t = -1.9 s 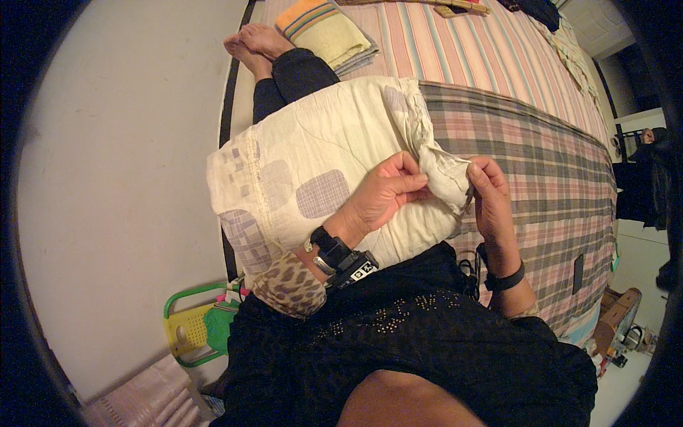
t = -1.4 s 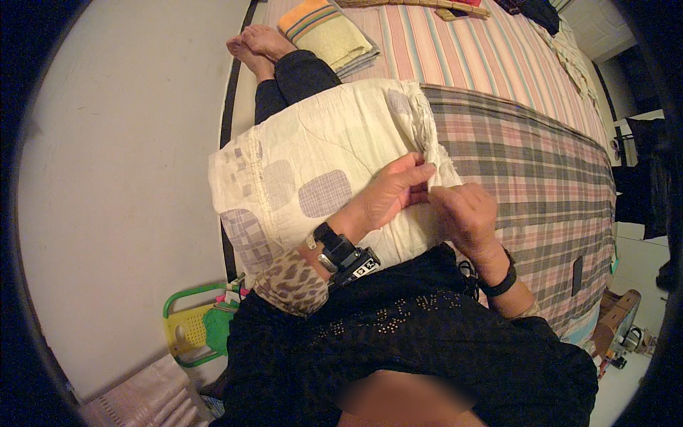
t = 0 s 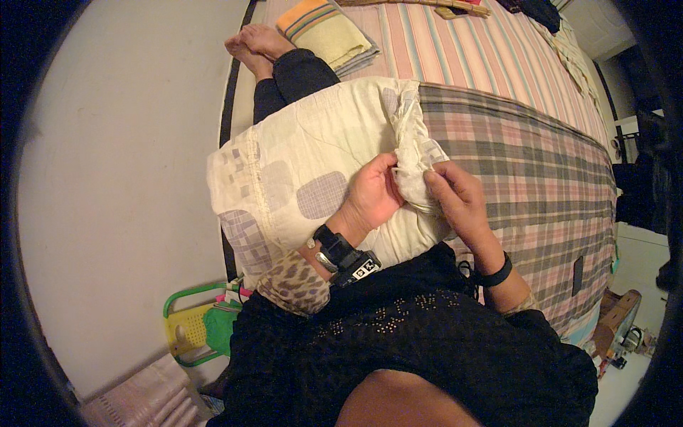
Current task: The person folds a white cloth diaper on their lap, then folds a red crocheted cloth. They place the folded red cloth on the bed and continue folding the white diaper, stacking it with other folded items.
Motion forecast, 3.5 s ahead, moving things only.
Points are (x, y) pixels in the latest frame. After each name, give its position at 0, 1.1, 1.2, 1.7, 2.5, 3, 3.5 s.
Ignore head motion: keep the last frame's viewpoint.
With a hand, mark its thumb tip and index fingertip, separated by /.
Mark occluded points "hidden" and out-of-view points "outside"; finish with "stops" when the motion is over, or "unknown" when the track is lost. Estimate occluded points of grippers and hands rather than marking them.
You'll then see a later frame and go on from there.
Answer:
white patterned cloth diaper: (326, 167) (325, 167) (325, 167) (325, 168) (330, 179) (318, 143) (329, 143)
small white fabric strip: hidden (446, 156) (449, 156) (456, 151) (500, 61) hidden hidden
left hand: (392, 151)/(419, 147) (399, 151)/(422, 145) (400, 151)/(427, 146) (399, 152)/(422, 146) (434, 173)/(447, 157) (390, 149)/(381, 119) (397, 160)/(386, 132)
right hand: (426, 177)/(428, 178) (459, 147)/(450, 152) (466, 147)/(455, 152) (476, 135)/(466, 144) (503, 69)/(487, 61) (202, 48)/(195, 39) (275, 55)/(264, 49)

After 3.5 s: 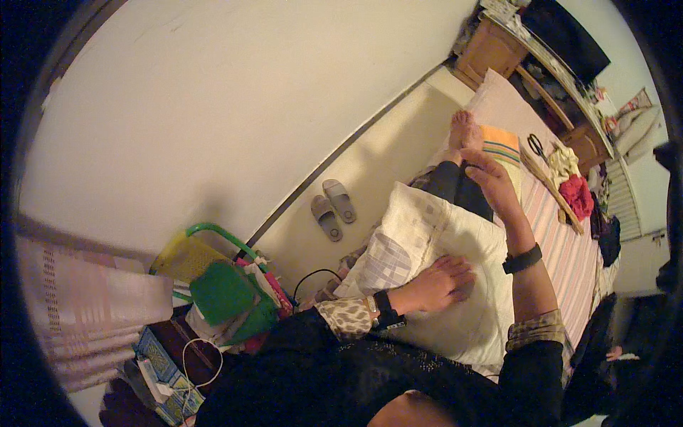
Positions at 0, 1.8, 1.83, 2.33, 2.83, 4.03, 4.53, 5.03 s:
white patterned cloth diaper: (432, 248) (458, 281) (457, 281) (454, 279) (477, 280) (469, 273) (477, 279) (486, 233)
left hand: (462, 296)/(471, 274) (402, 251)/(399, 247) (400, 251)/(396, 246) (392, 248)/(391, 248) (409, 255)/(409, 234) (371, 283)/(364, 272) (378, 282)/(371, 271) (454, 103)/(454, 97)
right hand: (467, 168)/(461, 153) (507, 301)/(499, 285) (506, 302)/(498, 286) (497, 307)/(488, 293) (519, 294)/(513, 277) (517, 316)/(510, 306) (524, 314)/(520, 306) (583, 191)/(576, 184)

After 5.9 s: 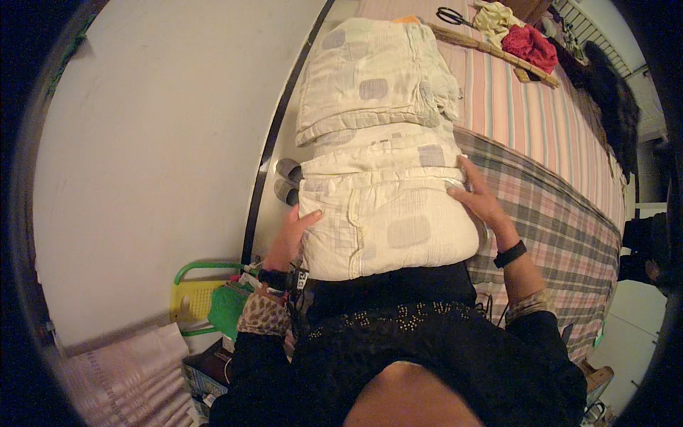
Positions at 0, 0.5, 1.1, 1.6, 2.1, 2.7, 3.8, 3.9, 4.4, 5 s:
white patterned cloth diaper: (382, 153) (385, 158) (385, 174) (383, 180) (386, 184) (386, 194) (381, 183) stops
left hand: (320, 218)/(322, 201) (308, 254)/(314, 241) (302, 262)/(311, 250) (301, 271)/(311, 254) (307, 277)/(316, 265) (353, 262)/(348, 232) (329, 301)/(319, 268) (327, 310)/(320, 279) (316, 298)/(311, 270) (316, 282)/(313, 262)
right hand: (452, 189)/(461, 160) (478, 203)/(477, 195) (477, 226)/(475, 213) (472, 244)/(470, 223) (482, 262)/(475, 251) (448, 250)/(455, 222) (458, 287)/(458, 259) (467, 291)/(463, 266) (472, 259)/(472, 243) (496, 254)/(492, 242)

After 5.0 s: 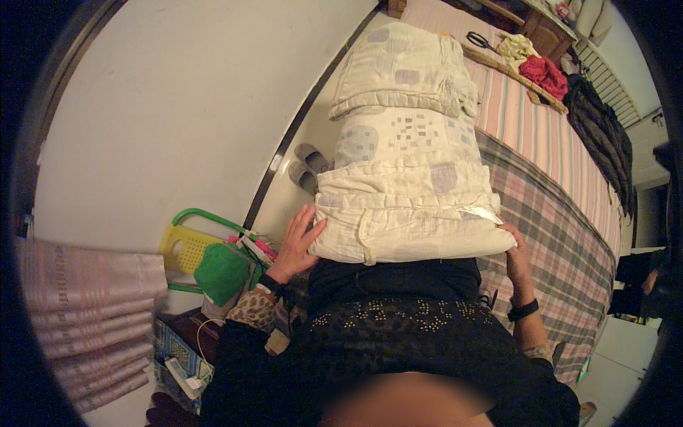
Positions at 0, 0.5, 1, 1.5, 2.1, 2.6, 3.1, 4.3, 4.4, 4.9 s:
white patterned cloth diaper: (406, 152) (404, 153) (405, 170) (400, 158) (397, 142) (399, 140) (401, 151) (402, 172) (402, 169) (406, 173)
left hand: (322, 246)/(326, 221) (320, 237)/(323, 219) (299, 269)/(314, 247) (320, 121)/(318, 121) (328, 86)/(331, 88) (343, 77)/(343, 74) (341, 100)/(337, 98) (313, 247)/(316, 232) (312, 250)/(317, 239) (309, 252)/(316, 241)
right hand: (502, 240)/(498, 228) (521, 236)/(517, 222) (516, 265)/(507, 243) (453, 128)/(439, 100) (457, 70)/(450, 61) (463, 84)/(456, 72) (453, 110)/(447, 90) (501, 231)/(495, 219) (504, 239)/(495, 227) (506, 259)/(515, 229)

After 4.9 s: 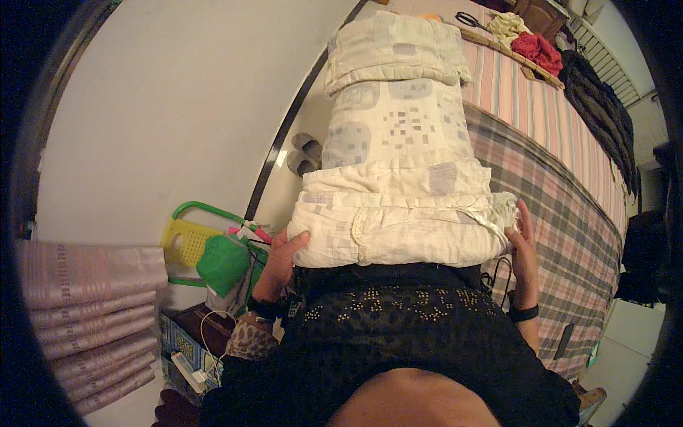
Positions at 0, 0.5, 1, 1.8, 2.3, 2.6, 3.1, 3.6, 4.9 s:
white patterned cloth diaper: (399, 149) (399, 147) (399, 148) (400, 153) (399, 150) (398, 147) (396, 106) stops
left hand: (306, 234)/(314, 224) (309, 235)/(317, 227) (304, 233)/(314, 228) (308, 276)/(295, 238) (304, 260)/(304, 241) (289, 229)/(292, 213) (301, 120)/(314, 118) (310, 147)/(314, 141) (325, 155)/(332, 158)
right hand: (509, 233)/(516, 203) (495, 230)/(491, 217) (489, 232)/(484, 225) (501, 253)/(490, 243) (504, 260)/(505, 240) (530, 217)/(541, 182) (496, 112)/(478, 115) (491, 131)/(485, 127) (470, 137)/(462, 142)

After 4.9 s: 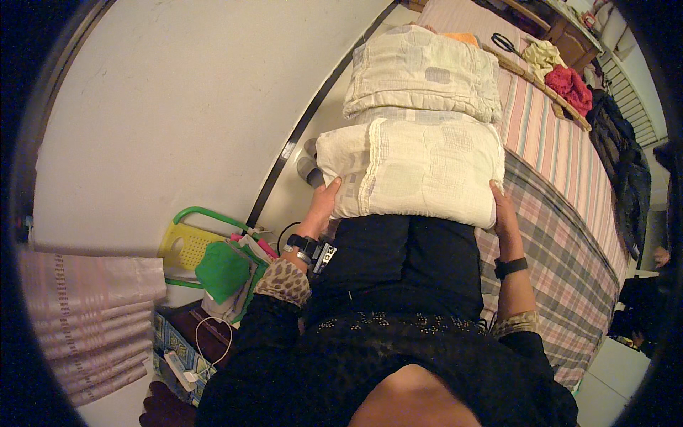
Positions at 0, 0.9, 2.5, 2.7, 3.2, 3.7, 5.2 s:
white patterned cloth diaper: (418, 130) (418, 131) (416, 174) (415, 175) (416, 174) (416, 172) (410, 164)
left hand: (339, 178)/(345, 181) (331, 197)/(335, 191) (344, 194)/(336, 182) (327, 188)/(318, 177) (351, 210)/(343, 175) unknown
right hand: (492, 180)/(483, 181) (501, 197)/(496, 188) (476, 207)/(482, 184) (487, 210)/(494, 188) (459, 223)/(471, 191) (468, 218)/(478, 188) (432, 90)/(435, 73)

